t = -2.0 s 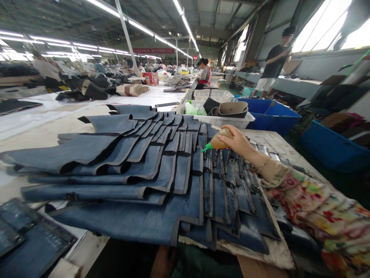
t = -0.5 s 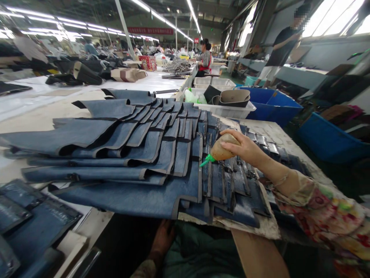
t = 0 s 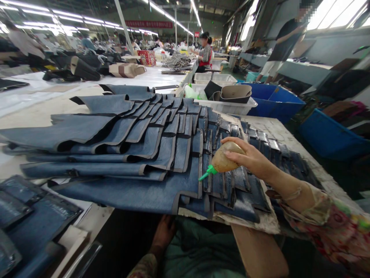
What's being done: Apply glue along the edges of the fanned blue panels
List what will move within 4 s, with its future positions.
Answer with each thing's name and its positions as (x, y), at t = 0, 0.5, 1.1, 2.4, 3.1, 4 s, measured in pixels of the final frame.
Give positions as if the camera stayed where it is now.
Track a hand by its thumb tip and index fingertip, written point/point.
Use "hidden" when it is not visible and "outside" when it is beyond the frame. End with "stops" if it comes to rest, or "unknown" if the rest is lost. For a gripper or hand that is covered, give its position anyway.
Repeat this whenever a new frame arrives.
amber glue bottle with green nozzle: (224, 159) (227, 175) (224, 163) (218, 130) (216, 123) (213, 117)
right hand: (225, 155)/(221, 145) (227, 167)/(222, 156) (225, 162)/(224, 145) (218, 132)/(220, 118) (216, 125)/(217, 111) (211, 119)/(213, 106)

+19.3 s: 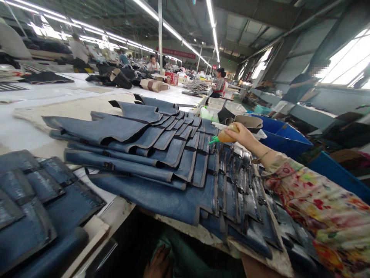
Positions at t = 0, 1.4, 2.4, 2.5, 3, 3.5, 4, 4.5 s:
amber glue bottle with green nozzle: (227, 134) (228, 158) (228, 172) (228, 175) (228, 162) (228, 155) (229, 152) (228, 147)
right hand: (224, 131)/(229, 127) (228, 156)/(229, 144) (229, 173)/(229, 158) (228, 175)/(228, 159) (227, 168)/(230, 150) (227, 161)/(231, 145) (228, 157)/(233, 141) (226, 149)/(231, 136)

